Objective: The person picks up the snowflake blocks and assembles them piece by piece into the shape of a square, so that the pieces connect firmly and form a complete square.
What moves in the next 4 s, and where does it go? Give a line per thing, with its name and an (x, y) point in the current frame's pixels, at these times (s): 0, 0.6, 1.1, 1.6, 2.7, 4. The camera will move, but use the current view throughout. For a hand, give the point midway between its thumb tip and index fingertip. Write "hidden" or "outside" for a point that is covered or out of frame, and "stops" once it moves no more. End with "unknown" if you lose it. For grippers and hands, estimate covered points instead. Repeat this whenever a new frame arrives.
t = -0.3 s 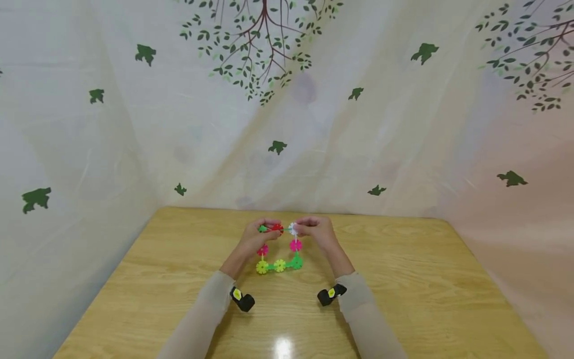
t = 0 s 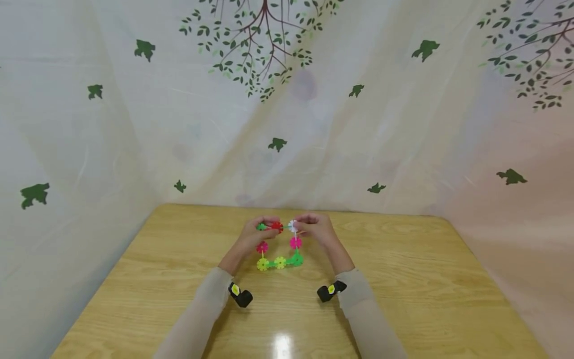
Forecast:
left hand: (279, 226) (271, 225) stops

